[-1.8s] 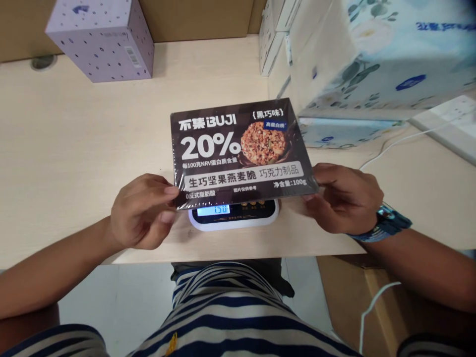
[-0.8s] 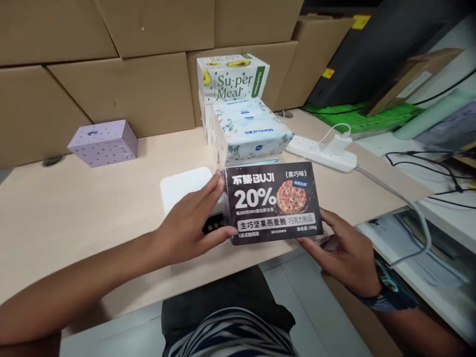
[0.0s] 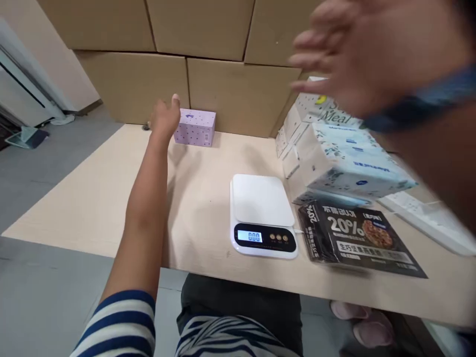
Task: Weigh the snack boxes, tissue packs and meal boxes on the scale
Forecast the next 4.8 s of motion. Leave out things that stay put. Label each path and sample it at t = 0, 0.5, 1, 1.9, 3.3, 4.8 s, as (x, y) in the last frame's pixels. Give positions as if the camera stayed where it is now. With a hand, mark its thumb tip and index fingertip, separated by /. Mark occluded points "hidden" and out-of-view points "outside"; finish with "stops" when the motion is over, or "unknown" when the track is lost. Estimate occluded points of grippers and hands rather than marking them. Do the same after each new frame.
purple dotted box: (195, 127) (195, 107) (278, 213) (278, 181) (282, 179) (282, 179)
left hand: (181, 93)/(172, 102) (182, 89)/(163, 91) unknown

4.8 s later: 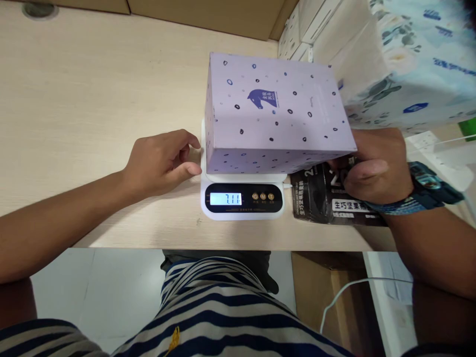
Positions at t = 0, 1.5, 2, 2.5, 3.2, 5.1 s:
purple dotted box: (274, 114) hidden (342, 169) (346, 154) (328, 144) (287, 111)

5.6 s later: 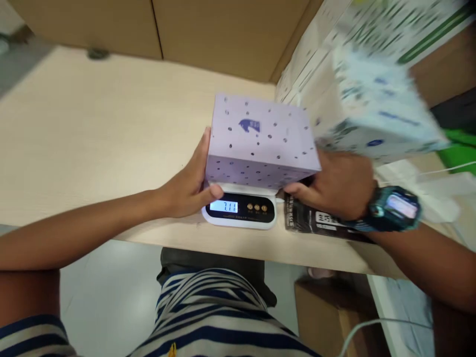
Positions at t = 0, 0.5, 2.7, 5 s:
dark brown BUJI snack box: (320, 218) (320, 218) (324, 142) (261, 137)
purple dotted box: (274, 132) (240, 127) (169, 59) (169, 59)

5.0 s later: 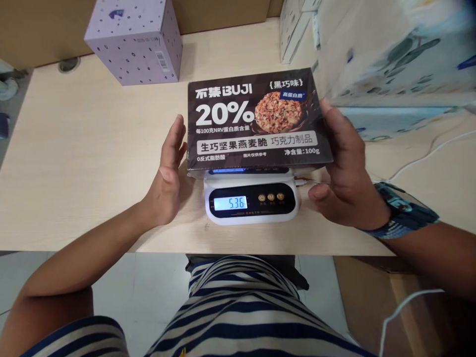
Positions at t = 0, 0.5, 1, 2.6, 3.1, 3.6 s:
dark brown BUJI snack box: (257, 119) (257, 120) (257, 120) hidden hidden (243, 124)
right hand: (302, 214)/(337, 116) (350, 201)/(339, 122) unknown

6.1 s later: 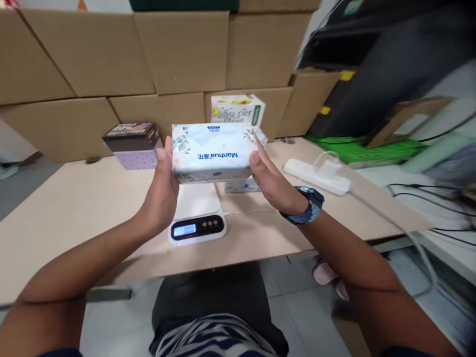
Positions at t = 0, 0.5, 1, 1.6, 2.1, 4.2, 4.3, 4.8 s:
blue floral Manhua tissue pack: (214, 152) (193, 188) (196, 187) (197, 186) (197, 186) (196, 179) (193, 176) (190, 180)
left hand: (166, 142)/(194, 132) (147, 196)/(174, 183) (152, 196)/(169, 186) (142, 190)/(156, 185) (140, 189)/(157, 186) (147, 188)/(171, 179) (150, 191)/(177, 183) (152, 194)/(175, 194)
right hand: (250, 157)/(247, 127) (229, 207)/(222, 179) (236, 204)/(227, 182) (229, 206)/(230, 177) (230, 206)/(227, 179) (238, 187)/(225, 171) (235, 197)/(226, 183) (233, 204)/(224, 188)

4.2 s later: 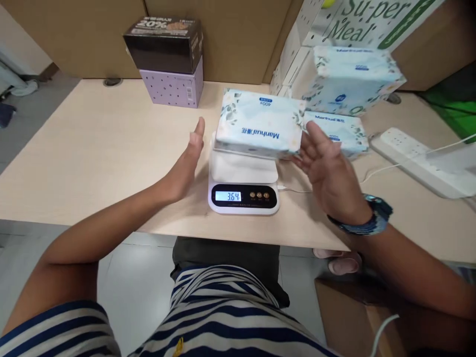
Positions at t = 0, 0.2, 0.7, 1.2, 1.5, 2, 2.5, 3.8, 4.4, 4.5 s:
blue floral Manhua tissue pack: (260, 123) (258, 117) (258, 122) (254, 123) (251, 125) stops
blue floral Manhua tissue pack: (341, 134) (341, 134) (341, 134) (341, 134) (341, 134) (341, 134) (341, 134) (341, 134) (328, 132) (330, 146)
left hand: (191, 122)/(215, 117) (195, 128)/(221, 124) (200, 135)/(220, 140) (202, 128)/(225, 138) (199, 129)/(230, 142) unknown
right hand: (334, 149)/(308, 118) (308, 163)/(291, 138) (303, 171)/(288, 146) (309, 163)/(281, 144) (311, 161)/(283, 142) (313, 160)/(289, 141) (312, 166)/(297, 135) (203, 127)/(206, 93) (384, 149)/(342, 141) (392, 175)/(348, 156)

